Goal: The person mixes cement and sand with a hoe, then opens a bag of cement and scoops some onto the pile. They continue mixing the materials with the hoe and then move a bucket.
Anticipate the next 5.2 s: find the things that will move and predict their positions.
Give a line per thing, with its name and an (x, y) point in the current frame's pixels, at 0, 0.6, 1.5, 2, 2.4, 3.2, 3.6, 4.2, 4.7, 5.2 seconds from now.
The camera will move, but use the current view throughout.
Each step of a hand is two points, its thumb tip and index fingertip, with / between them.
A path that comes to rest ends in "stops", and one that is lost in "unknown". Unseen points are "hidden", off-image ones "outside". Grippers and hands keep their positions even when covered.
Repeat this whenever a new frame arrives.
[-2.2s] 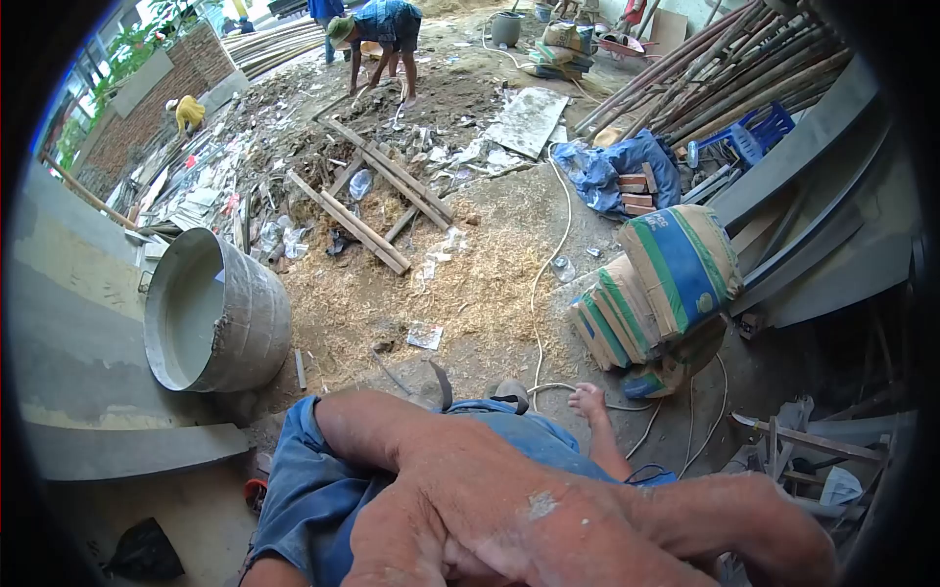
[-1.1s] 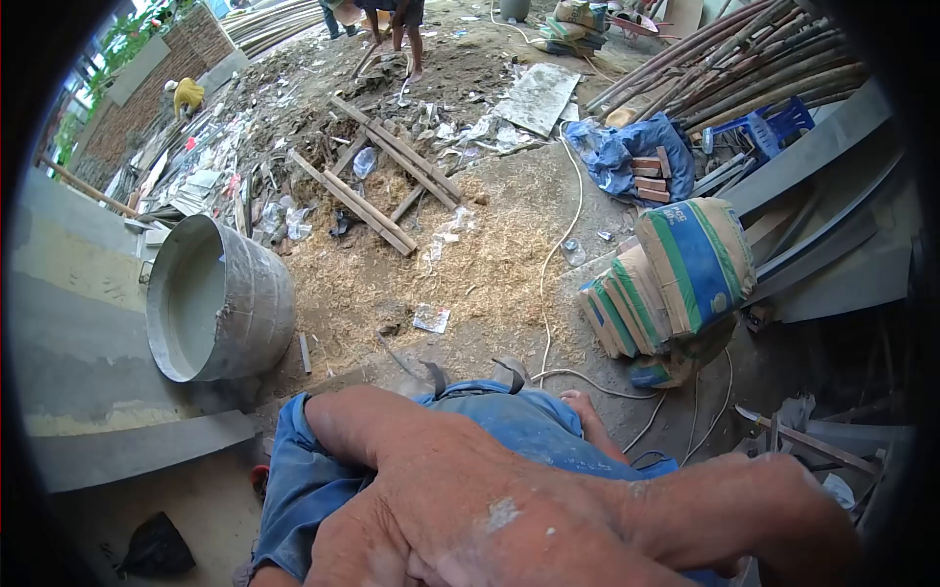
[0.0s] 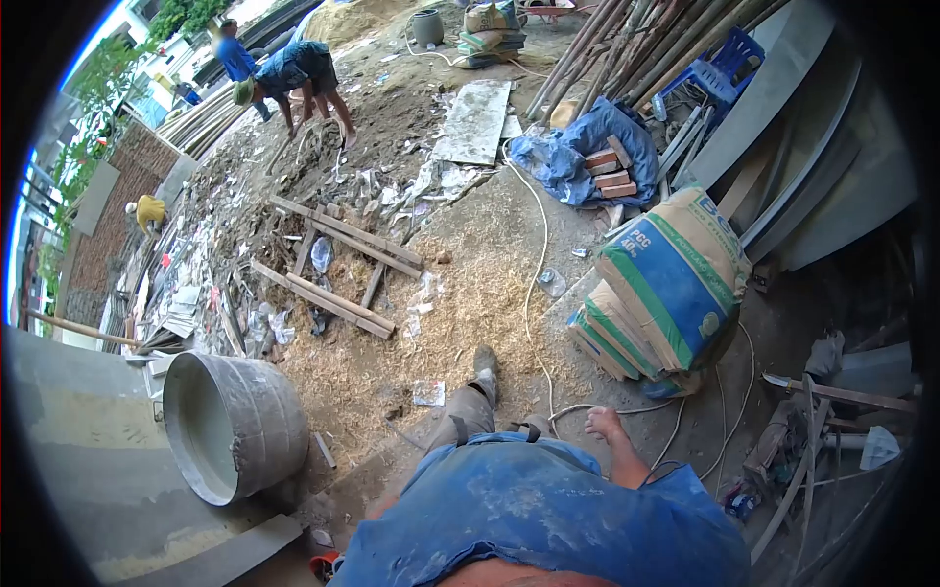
left hand: (410, 487)/(413, 490) (382, 259)/(386, 259) (406, 174)/(410, 181) (430, 107)/(433, 115) (435, 93)/(438, 100) (425, 66)/(427, 71) (426, 65)/(427, 70) (439, 48)/(439, 52) (465, 51)/(467, 53) (491, 17)/(492, 21)
right hand: (591, 414)/(587, 410) (567, 319)/(566, 317) (549, 142)/(548, 144) (554, 149)/(554, 153) (557, 99)/(557, 104) (517, 85)/(517, 89) (522, 61)/(523, 65) (523, 40)/(524, 42) (536, 80)/(535, 82) (549, 33)/(552, 38)

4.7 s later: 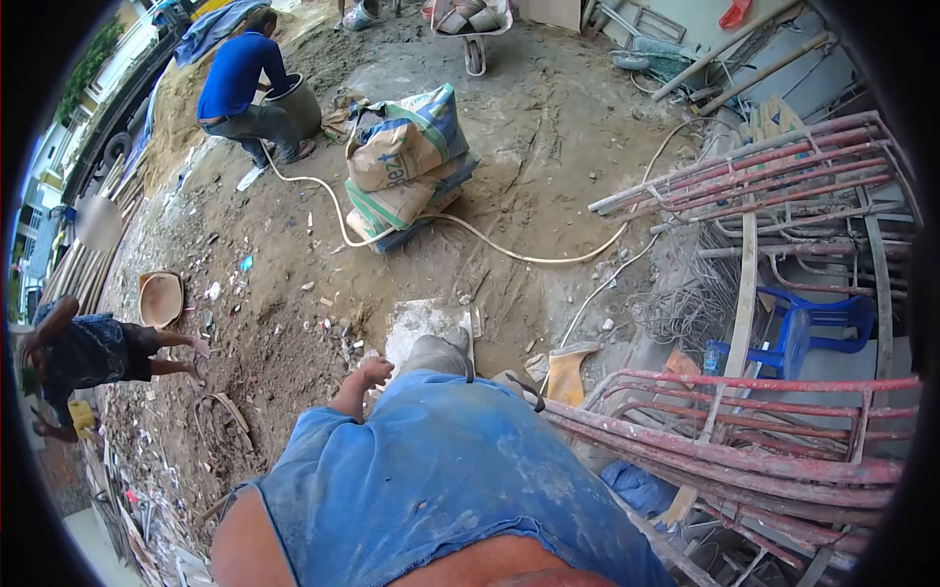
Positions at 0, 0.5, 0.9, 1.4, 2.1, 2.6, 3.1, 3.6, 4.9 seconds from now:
left hand: (390, 372)/(395, 365) (429, 241)/(430, 248) (441, 271)/(439, 276) (477, 197)/(477, 205) (518, 145)/(517, 150) (528, 122)/(526, 128) (554, 96)/(552, 102) (563, 54)/(562, 59) (551, 27)/(552, 31)
right hand: (552, 450)/(548, 448) (595, 347)/(595, 342) (601, 285)/(598, 284) (621, 232)/(619, 230) (614, 232)/(613, 234) (628, 152)/(625, 154) (639, 114)/(637, 117) (640, 119)/(639, 118) (615, 48)/(614, 50)

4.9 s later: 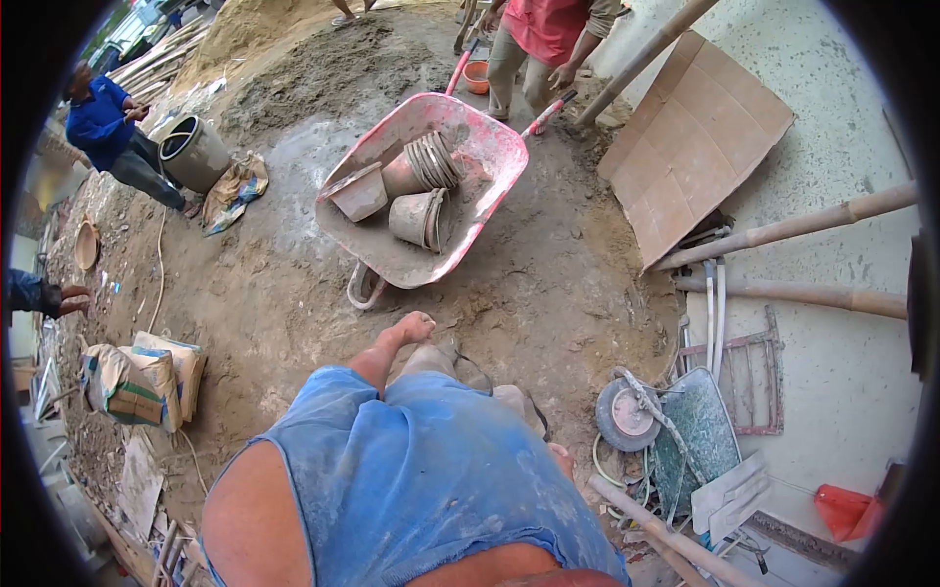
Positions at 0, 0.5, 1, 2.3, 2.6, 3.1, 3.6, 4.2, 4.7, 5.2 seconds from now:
left hand: (431, 321)/(432, 327) (416, 329)/(418, 330) (407, 325)/(412, 328) (404, 324)/(409, 322) (404, 319)/(409, 316) (419, 306)/(423, 303) (415, 333)/(419, 325) (437, 386)/(436, 378) (448, 401)/(448, 413) (469, 404)/(467, 411)
right hand: (547, 446)/(548, 440) (555, 433)/(554, 427) (551, 433)/(551, 427) (556, 411)/(556, 405) (557, 402)/(556, 397) (575, 375)/(572, 372) (579, 285)/(575, 280) (553, 288)/(548, 286) (545, 286)/(539, 284) (543, 282)/(537, 280)

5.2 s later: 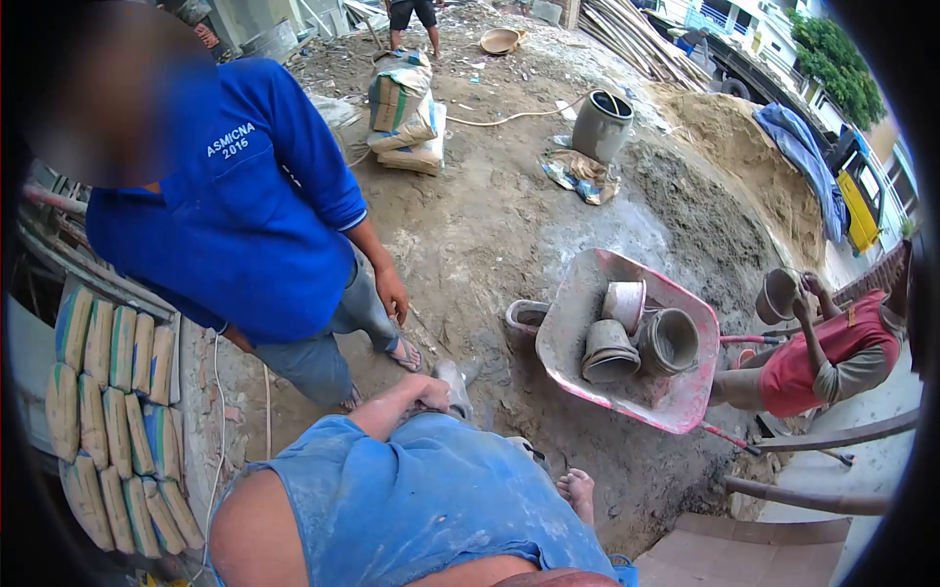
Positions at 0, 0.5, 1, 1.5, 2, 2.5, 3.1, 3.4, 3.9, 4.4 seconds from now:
left hand: (439, 410)/(431, 410) (455, 396)/(443, 385) (450, 386)/(441, 386) (443, 391)/(438, 388) (441, 393)/(439, 391) (451, 392)/(447, 390) stops

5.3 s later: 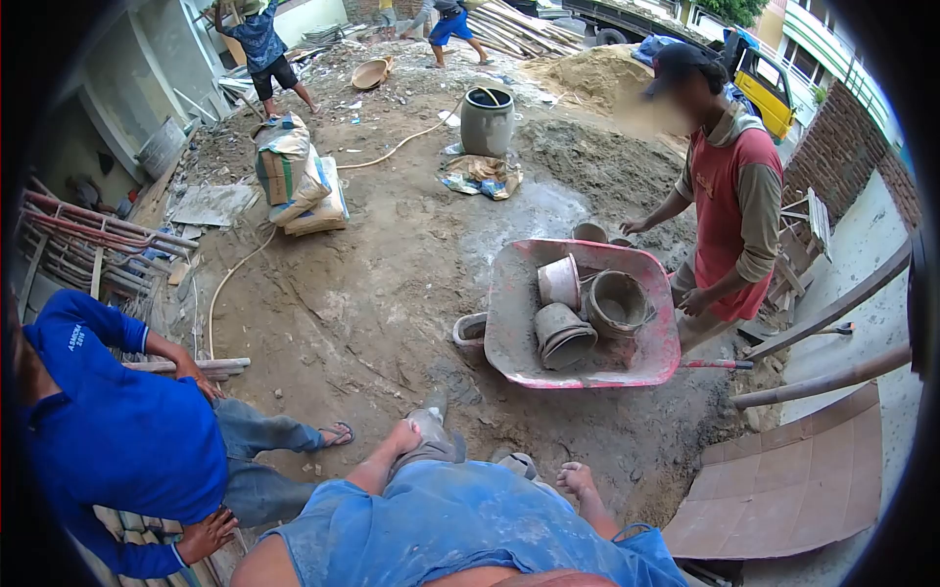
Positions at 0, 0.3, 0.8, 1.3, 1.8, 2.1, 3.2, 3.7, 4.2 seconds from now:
left hand: (419, 433)/(415, 431) (417, 436)/(415, 435) (419, 431)/(416, 431) (415, 437)/(413, 438) (413, 437)/(410, 437) (414, 436)/(410, 436) (413, 435)/(409, 433) (417, 433)/(412, 430) (438, 413)/(435, 410)
right hand: (562, 470)/(562, 463) (563, 472)/(562, 467) (563, 470)/(562, 465) (560, 475)/(560, 469) (555, 467)/(554, 461) (556, 466)/(555, 460) (554, 463)/(553, 458) (560, 465)/(558, 460) (587, 493)/(587, 487)

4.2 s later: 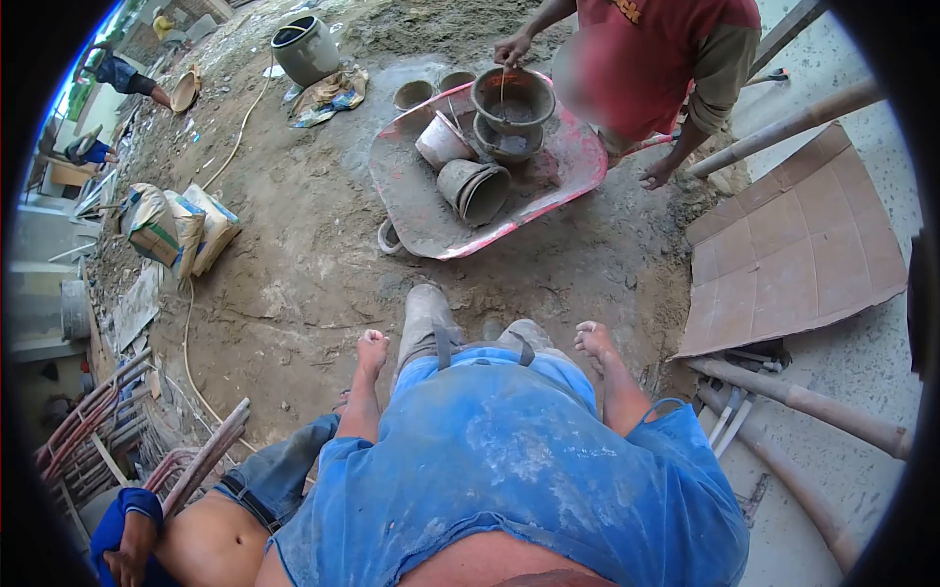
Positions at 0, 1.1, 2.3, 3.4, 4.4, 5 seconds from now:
left hand: (387, 336)/(382, 336) (579, 186)/(577, 185) (677, 130)/(662, 124) (651, 92)/(648, 104) (619, 41)/(617, 47) (646, 76)/(646, 80)
right hand: (577, 332)/(575, 325) (699, 257)/(696, 254) (778, 86)/(773, 87) (685, 25)/(682, 26) outside outside

